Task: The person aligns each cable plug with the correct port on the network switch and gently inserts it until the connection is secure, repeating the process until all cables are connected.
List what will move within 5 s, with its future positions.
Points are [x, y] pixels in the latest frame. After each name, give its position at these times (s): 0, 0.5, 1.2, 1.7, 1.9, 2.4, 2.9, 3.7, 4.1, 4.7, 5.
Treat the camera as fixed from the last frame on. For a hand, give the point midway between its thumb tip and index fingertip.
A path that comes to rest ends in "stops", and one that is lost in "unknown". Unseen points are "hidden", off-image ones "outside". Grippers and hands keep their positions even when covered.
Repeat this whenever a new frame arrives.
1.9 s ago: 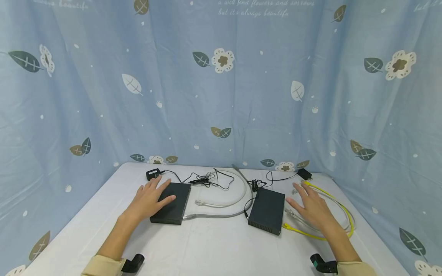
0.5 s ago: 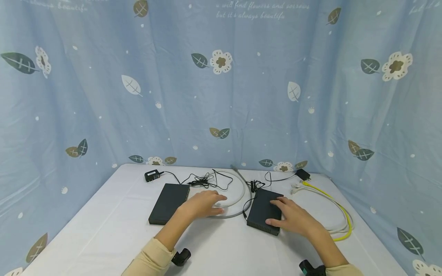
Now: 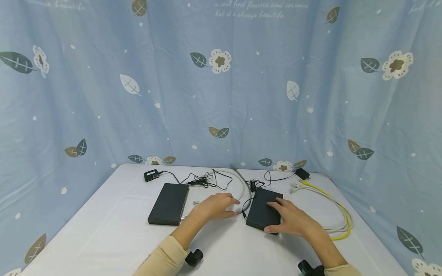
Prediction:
left hand: [237, 212] [244, 215] [241, 217] [240, 219] [241, 218] [241, 215] [242, 215] [241, 215] [243, 215] [246, 216] [246, 217]

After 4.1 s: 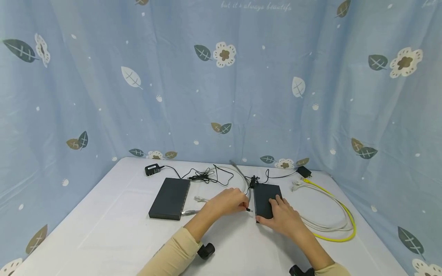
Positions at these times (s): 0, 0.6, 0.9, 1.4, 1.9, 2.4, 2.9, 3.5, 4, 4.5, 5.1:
left hand: [244, 212] [247, 213] [248, 214] [250, 215] [251, 216] [252, 216] [251, 217] [252, 216] [254, 217] [264, 219] [268, 219]

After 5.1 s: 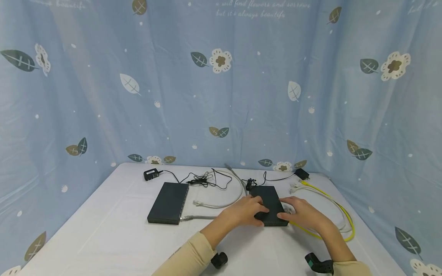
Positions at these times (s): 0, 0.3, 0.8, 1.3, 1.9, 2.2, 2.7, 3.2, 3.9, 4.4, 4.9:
left hand: [266, 222] [266, 222] [265, 222] [260, 222] [256, 219] [267, 220] [274, 220] [272, 222] [269, 219] [266, 217] [265, 217]
right hand: [278, 211] [281, 210] [285, 208] [286, 210] [288, 212] [290, 213] [296, 217] [297, 220] [299, 221] [300, 217] [298, 214]

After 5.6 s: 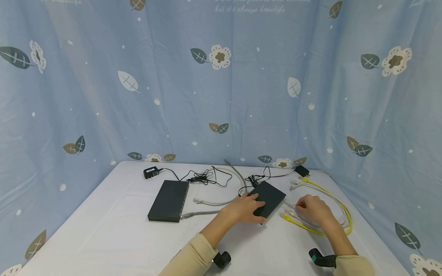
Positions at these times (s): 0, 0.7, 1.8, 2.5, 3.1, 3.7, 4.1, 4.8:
right hand: [298, 211] [295, 212] [291, 210] [287, 209] [286, 209] stops

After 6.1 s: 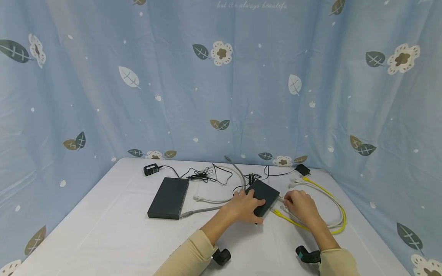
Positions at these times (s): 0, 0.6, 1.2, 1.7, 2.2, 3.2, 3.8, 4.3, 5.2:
right hand: [285, 204] [285, 204] [285, 205] [284, 205] [285, 209] [291, 215] [289, 212] stops

